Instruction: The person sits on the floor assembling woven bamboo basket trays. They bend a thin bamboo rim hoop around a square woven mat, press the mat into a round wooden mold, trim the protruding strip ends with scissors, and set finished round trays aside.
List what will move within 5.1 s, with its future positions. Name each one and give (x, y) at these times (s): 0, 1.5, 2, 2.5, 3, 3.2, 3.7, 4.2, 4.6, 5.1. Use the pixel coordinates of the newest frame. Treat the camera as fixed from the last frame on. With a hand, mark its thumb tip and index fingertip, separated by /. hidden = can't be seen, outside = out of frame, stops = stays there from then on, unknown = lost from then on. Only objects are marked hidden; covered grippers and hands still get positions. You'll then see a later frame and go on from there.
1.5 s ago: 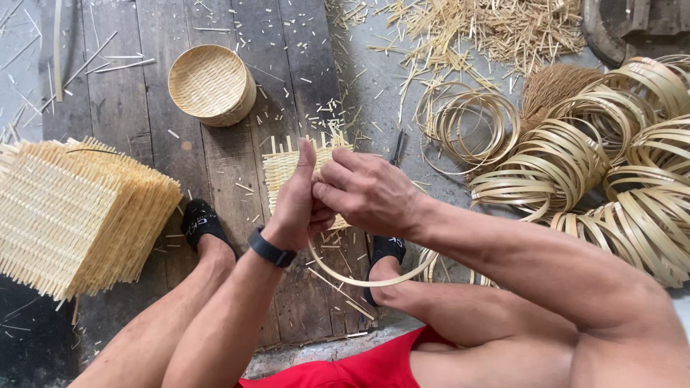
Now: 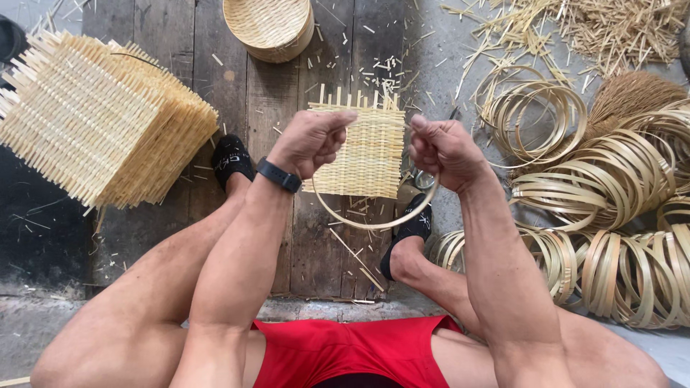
thin bamboo rim hoop: (372, 225) (353, 156) (356, 151) (358, 155) (364, 152) (365, 154) (358, 162) (357, 161) hidden hidden
square woven bamboo mat: (358, 151) (358, 151) (358, 151) (358, 151) (361, 134) (366, 135) (355, 143) (359, 151) (374, 143) (359, 154)
round wooden mold: hidden hidden hidden hidden hidden hidden hidden hidden (364, 139) (353, 163)
metal scissors: (433, 162) (433, 162) (433, 162) (433, 162) (433, 162) (433, 162) (433, 162) (433, 162) (433, 162) (434, 147)
left hand: (344, 110)/(338, 127) (317, 150)/(313, 145) (318, 145)/(313, 140) (320, 150)/(314, 144) (354, 122)/(353, 112) (354, 123)/(356, 123) (352, 122)/(351, 124) (354, 128)/(350, 122) (357, 171)/(362, 163) (376, 183)/(358, 143)
right hand: (421, 119)/(426, 148) (391, 152)/(395, 146) (392, 145)/(396, 141) (395, 150)/(400, 147) (340, 199)/(339, 152) (338, 194)/(334, 157) (361, 125)/(362, 123) (404, 95)/(398, 101) (467, 174)/(468, 176) (417, 176)/(435, 171)

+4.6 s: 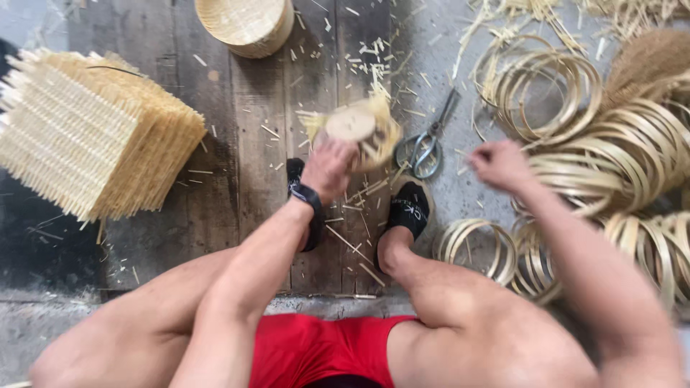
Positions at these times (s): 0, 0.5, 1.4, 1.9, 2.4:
square woven bamboo mat: (356, 135) (346, 151) (351, 147) (361, 153) (360, 154)
round wooden mold: (354, 129) (345, 155) (353, 152) (362, 157) (360, 157)
metal scissors: (432, 134) (434, 131) (398, 155) (413, 154) (415, 149)
left hand: (348, 164)/(352, 155) (371, 174)/(349, 134) (365, 180)/(353, 131) (365, 189)/(375, 142) (367, 187)/(371, 142)
right hand: (468, 159)/(470, 161) (418, 163)/(438, 156) (388, 181)/(394, 188) (431, 172)/(441, 166) (431, 164)/(439, 156)

